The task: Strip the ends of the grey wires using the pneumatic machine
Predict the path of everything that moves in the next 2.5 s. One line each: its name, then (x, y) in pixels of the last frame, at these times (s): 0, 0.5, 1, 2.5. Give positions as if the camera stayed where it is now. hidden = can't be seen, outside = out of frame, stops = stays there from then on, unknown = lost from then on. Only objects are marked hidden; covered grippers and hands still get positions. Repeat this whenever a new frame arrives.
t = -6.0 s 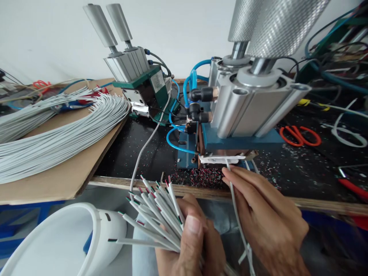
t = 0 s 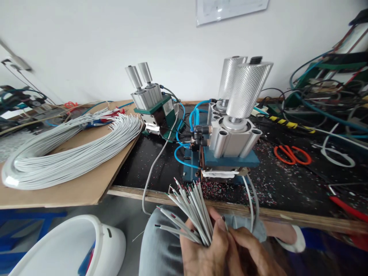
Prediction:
bundle of grey wires: hidden hidden (189, 210) (167, 222)

